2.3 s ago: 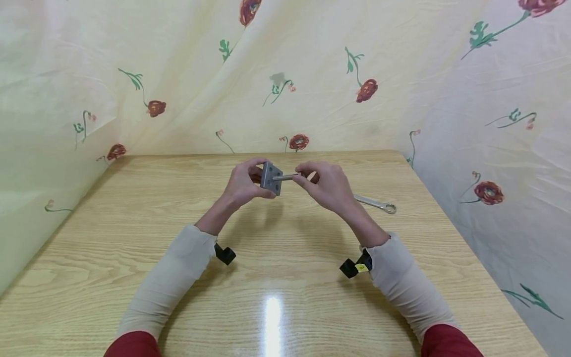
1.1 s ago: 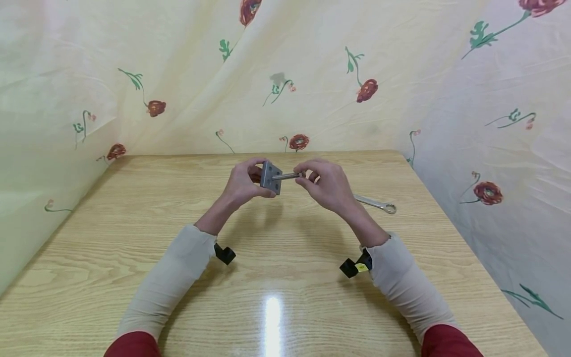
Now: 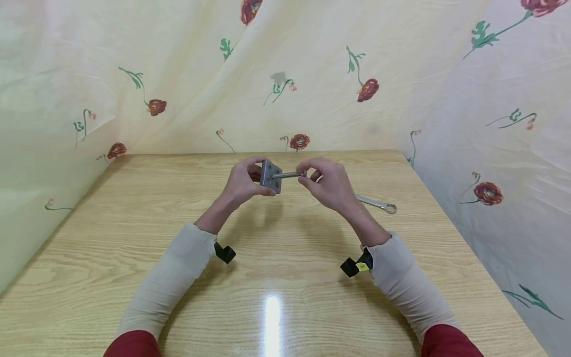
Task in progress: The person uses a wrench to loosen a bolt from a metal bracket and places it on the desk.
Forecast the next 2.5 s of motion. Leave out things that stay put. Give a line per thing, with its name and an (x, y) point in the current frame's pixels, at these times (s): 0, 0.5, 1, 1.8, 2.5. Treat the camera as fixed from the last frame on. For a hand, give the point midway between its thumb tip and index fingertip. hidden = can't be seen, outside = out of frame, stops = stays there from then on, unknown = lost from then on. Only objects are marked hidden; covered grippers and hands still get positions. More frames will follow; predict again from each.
gray metal bracket: (270, 177) (268, 175) (259, 170) (239, 183) (239, 184)
steel hex bolt: (289, 175) (287, 176) (287, 174) (277, 186) (276, 190)
left hand: (281, 175) (279, 174) (270, 170) (248, 184) (248, 186)
right hand: (307, 175) (306, 178) (306, 178) (294, 187) (295, 190)

